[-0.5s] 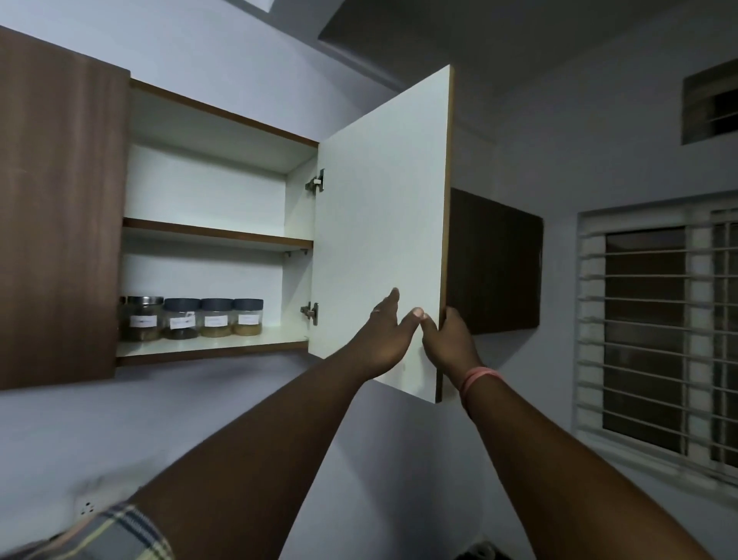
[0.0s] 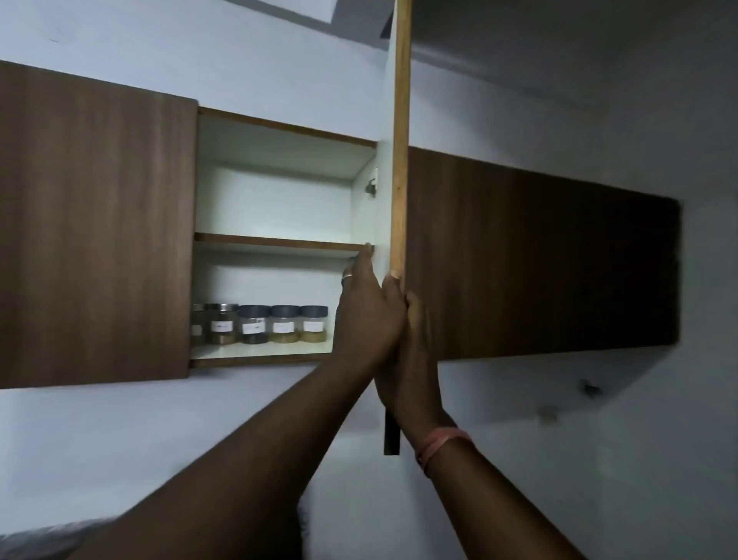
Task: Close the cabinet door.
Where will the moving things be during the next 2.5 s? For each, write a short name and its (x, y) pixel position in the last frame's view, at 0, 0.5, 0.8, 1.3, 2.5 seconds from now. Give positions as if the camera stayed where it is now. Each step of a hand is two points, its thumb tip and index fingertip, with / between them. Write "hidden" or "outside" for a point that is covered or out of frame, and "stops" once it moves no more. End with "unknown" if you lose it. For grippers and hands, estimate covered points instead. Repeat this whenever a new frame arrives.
wooden cabinet door with white inner face: (391, 219) (308, 242) (287, 248) (271, 248) (288, 251)
left hand: (394, 267)/(368, 241) (241, 277)/(253, 275) (171, 314)/(179, 329) (161, 316)/(147, 288) (184, 310)/(176, 272)

